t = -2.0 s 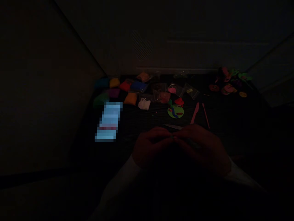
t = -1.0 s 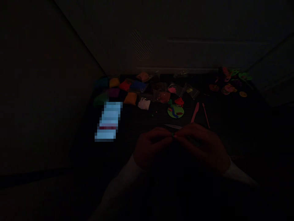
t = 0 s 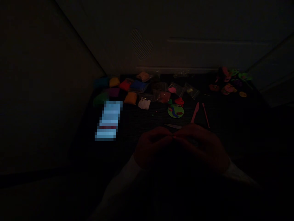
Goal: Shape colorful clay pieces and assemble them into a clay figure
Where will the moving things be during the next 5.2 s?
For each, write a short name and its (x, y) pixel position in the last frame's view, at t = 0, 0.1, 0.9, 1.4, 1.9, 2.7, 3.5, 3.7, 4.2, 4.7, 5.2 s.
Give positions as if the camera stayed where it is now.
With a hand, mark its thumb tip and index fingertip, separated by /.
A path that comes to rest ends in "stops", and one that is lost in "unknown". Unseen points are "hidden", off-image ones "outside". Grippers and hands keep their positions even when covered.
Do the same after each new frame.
tiny reddish clay piece: (174, 136) (174, 136) (175, 135) (175, 134) (176, 134) (176, 133) (176, 136) (176, 136) (176, 138) (179, 117) hidden
left hand: (172, 138)/(172, 137) (172, 138)/(172, 137) (172, 137)/(173, 136) (173, 137)/(173, 135) (173, 136)/(173, 135) (173, 134)/(175, 135) (173, 135)/(176, 135) (173, 136)/(176, 135) (175, 137)/(175, 136) (166, 124)/(167, 123) (170, 114)/(170, 109)
right hand: (179, 140)/(174, 137) (179, 140)/(174, 137) (178, 139)/(176, 138) (177, 137)/(175, 135) (179, 138)/(175, 136) (179, 138)/(176, 136) (179, 139)/(175, 135) (180, 139)/(175, 134) (180, 142)/(175, 136) (183, 121)/(179, 117) (178, 110)/(176, 108)

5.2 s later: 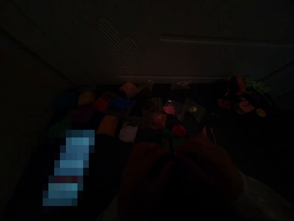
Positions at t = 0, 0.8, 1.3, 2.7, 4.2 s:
left hand: (168, 161)/(168, 153) (168, 161)/(171, 155) (162, 152)/(163, 148) (156, 150)/(156, 144) (163, 146)/(160, 132)
right hand: (181, 157)/(178, 154) (191, 154)/(184, 147) (195, 145)/(189, 138) (194, 147)/(188, 141) (193, 147)/(188, 142)

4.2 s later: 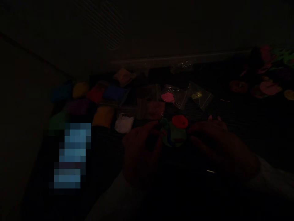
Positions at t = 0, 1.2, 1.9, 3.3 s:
left hand: (160, 137)/(157, 123) (163, 136)/(159, 122) (162, 136)/(158, 121) (161, 137)/(162, 134)

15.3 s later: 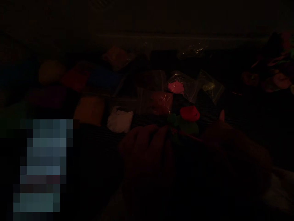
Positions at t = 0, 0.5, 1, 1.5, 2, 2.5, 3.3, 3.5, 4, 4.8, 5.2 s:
thin pink sculpting tool: hidden (208, 142) (208, 142) (208, 142) (209, 143) (268, 145) (246, 118) (247, 117) (244, 115) (240, 117) (241, 118)
left hand: (167, 142)/(167, 129) (170, 140)/(168, 128) (171, 141)/(169, 129) (171, 141)/(170, 129) (171, 139)/(169, 129) (172, 142)/(165, 131) (167, 140)/(158, 126) (161, 139)/(153, 125) (140, 142)/(133, 130) (142, 140)/(141, 129) (143, 133)/(145, 130)

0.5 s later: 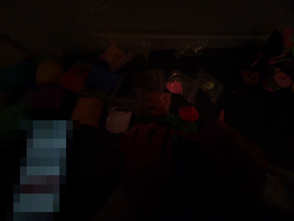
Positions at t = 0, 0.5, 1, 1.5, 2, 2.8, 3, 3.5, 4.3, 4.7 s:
thin pink sculpting tool: (207, 143) (206, 143) (206, 143) (207, 144) (267, 147) (246, 118) (247, 117) (244, 115) (240, 116) (241, 118)
left hand: (168, 141)/(167, 129) (170, 141)/(168, 129) (169, 142)/(169, 130) (170, 140)/(168, 130) (171, 143)/(164, 131) (166, 140)/(157, 127) (160, 139)/(152, 125) (138, 143)/(131, 130) (140, 141)/(140, 130) (141, 134)/(143, 130)
right hand: (208, 145)/(196, 146) (204, 144)/(194, 146) (206, 144)/(197, 147) (205, 146)/(196, 145) (258, 148)/(243, 136) (247, 132)/(238, 119) (248, 133)/(237, 121) (245, 129)/(235, 120) (246, 123)/(235, 117) (247, 126)/(237, 118)

